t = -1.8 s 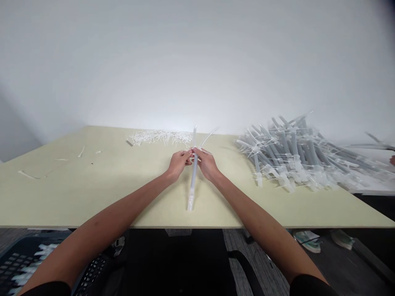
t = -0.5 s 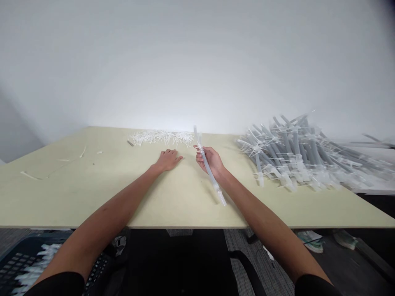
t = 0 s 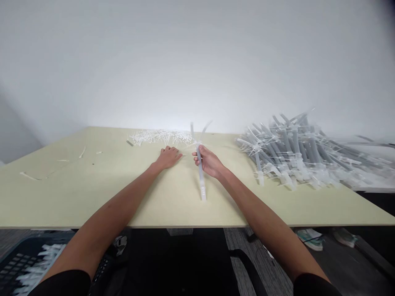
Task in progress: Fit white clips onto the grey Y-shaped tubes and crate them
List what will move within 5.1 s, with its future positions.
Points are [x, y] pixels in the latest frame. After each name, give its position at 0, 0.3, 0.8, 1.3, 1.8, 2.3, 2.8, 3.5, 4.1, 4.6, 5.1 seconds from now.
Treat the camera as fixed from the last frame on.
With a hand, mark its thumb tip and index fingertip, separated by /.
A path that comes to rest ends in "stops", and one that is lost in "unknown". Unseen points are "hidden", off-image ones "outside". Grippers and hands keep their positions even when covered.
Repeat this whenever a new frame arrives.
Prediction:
grey Y-shaped tube: [200, 160] [201, 153] [201, 148] [205, 140] [205, 133] [208, 134] [207, 134] [206, 133] [204, 133] [208, 133] [208, 133]
white zip-tie clip: hidden hidden hidden [183, 155] [181, 143] [189, 155] [194, 158] [197, 161] [193, 160] stops
left hand: [182, 155]/[179, 154] [179, 152]/[179, 151] [182, 158]/[186, 155] [181, 155]/[184, 156] [180, 143]/[182, 142] [189, 151]/[188, 152] [193, 157]/[192, 159] [199, 165]/[196, 161] [193, 160]/[189, 163] stops
right hand: [199, 146]/[198, 149] [199, 149]/[196, 146] [199, 149]/[195, 149] [205, 142]/[198, 141] [199, 146]/[196, 146] [199, 149]/[198, 151] [198, 152]/[200, 158] [197, 153]/[198, 159] [193, 160]/[193, 155] [195, 160]/[195, 155] [195, 160]/[196, 155]

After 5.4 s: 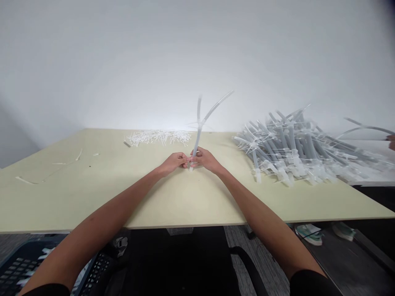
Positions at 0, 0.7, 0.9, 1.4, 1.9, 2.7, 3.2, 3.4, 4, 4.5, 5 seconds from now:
grey Y-shaped tube: [199, 131] [196, 139] [195, 145] [192, 143] [193, 133] [193, 132] [198, 134] [198, 133] [201, 132] [200, 131] [206, 141]
white zip-tie clip: [189, 160] [190, 160] [190, 161] [190, 161] [189, 159] [189, 158] [189, 158] [189, 158] [190, 157] [190, 157] [198, 145]
left hand: [190, 158]/[187, 162] [191, 159]/[188, 164] [191, 159]/[188, 164] [191, 160]/[187, 164] [191, 159]/[188, 162] [186, 159]/[183, 160] [193, 159]/[192, 162] [193, 158]/[193, 161] [190, 156]/[187, 159] [190, 157]/[187, 160] [195, 157]/[196, 146]
right hand: [190, 158]/[192, 155] [191, 157]/[190, 155] [191, 158]/[190, 157] [190, 157]/[189, 157] [191, 154]/[189, 150] [191, 158]/[191, 151] [193, 152]/[191, 152] [193, 153]/[191, 152] [193, 152]/[192, 151] [192, 153]/[193, 152] [204, 141]/[202, 139]

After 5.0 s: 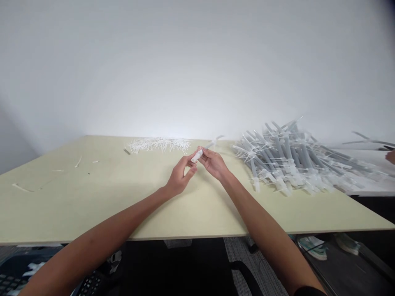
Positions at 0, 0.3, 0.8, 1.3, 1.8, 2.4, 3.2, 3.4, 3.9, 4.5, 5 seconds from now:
grey Y-shaped tube: [205, 150] [205, 151] [211, 144] [211, 147] [206, 138] [203, 137] [202, 137] [203, 138] [200, 137] [203, 139] [203, 139]
white zip-tie clip: [197, 154] [202, 154] [191, 159] [191, 159] [200, 163] [199, 165] [200, 164] [199, 164] hidden hidden hidden
left hand: [195, 166]/[196, 155] [201, 173]/[203, 155] [191, 160]/[189, 162] [190, 160]/[189, 164] [174, 159]/[175, 156] [171, 156]/[172, 155] [173, 155]/[175, 156] [174, 155]/[175, 157] [200, 165]/[200, 167] [199, 163]/[201, 164] [193, 160]/[195, 160]
right hand: [204, 149]/[201, 148] [204, 151]/[199, 148] [195, 156]/[195, 154] [194, 157]/[195, 155] [199, 156]/[201, 155] [198, 156]/[198, 155] [199, 156]/[197, 154] [199, 156]/[198, 156] stops

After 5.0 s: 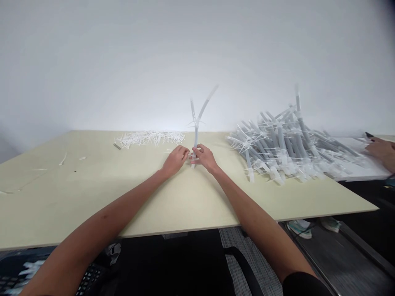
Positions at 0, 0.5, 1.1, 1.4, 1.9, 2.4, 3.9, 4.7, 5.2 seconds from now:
grey Y-shaped tube: [196, 131] [199, 131] [197, 141] [194, 141] [207, 128] [201, 130] stops
white zip-tie clip: hidden [174, 151] [178, 154] [175, 162] [184, 156] [187, 159] stops
left hand: [187, 154]/[188, 153] [170, 155]/[173, 152] [175, 156]/[178, 156] [177, 154]/[178, 156] [179, 152]/[179, 158] [183, 157]/[183, 162] [190, 164]/[188, 165] [185, 161]/[185, 165] [184, 160]/[185, 164]
right hand: [193, 148]/[194, 151] [195, 149]/[192, 147] [196, 148]/[189, 148] [196, 146]/[186, 146] [192, 150]/[193, 144] [191, 154]/[193, 152] [191, 155]/[194, 157] [187, 163]/[190, 156] [188, 160]/[190, 156]

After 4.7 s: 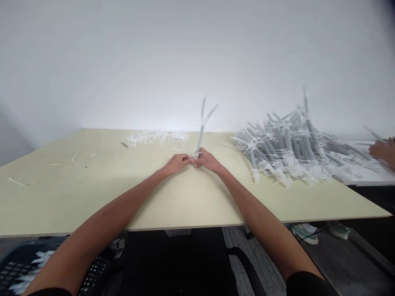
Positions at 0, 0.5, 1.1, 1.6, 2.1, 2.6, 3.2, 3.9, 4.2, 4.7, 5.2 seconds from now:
grey Y-shaped tube: [202, 131] [204, 130] [203, 130] [199, 131] [205, 132] [204, 131] [205, 131] [211, 130] stops
right hand: [192, 162]/[196, 155] [193, 160]/[195, 155] [193, 159]/[195, 155] [193, 157]/[194, 156] [192, 158]/[195, 155] [192, 161]/[195, 155] [193, 156]/[196, 156] [194, 153]/[194, 152] [194, 153]/[194, 152] [194, 153]/[195, 151] [194, 150]/[196, 151]

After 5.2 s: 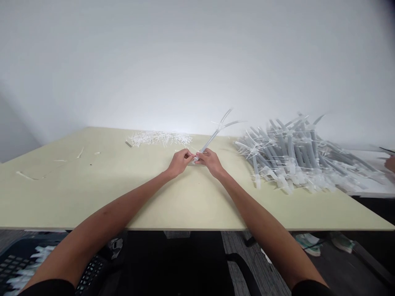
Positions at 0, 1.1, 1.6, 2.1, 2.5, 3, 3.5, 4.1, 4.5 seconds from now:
grey Y-shaped tube: [214, 135] [215, 137] [215, 136] [216, 138] [214, 137] [209, 135] [211, 139] [207, 146] [212, 135]
white zip-tie clip: [194, 156] [194, 157] [195, 157] [194, 155] [194, 156] [193, 158] [198, 154] [201, 150] [196, 155]
left hand: [194, 155]/[192, 159] [196, 157]/[195, 161] [196, 158]/[196, 162] [194, 155]/[193, 158] [194, 157]/[192, 161] [192, 155]/[192, 157] [185, 145]/[192, 150] [193, 150]/[199, 153] [193, 147]/[195, 148]
right hand: [197, 153]/[199, 154] [197, 155]/[197, 153] [197, 156]/[197, 154] [197, 154]/[198, 153] [196, 154]/[198, 154] [193, 158]/[194, 157] [201, 153]/[197, 152] [206, 148]/[199, 146] [198, 153]/[195, 151]

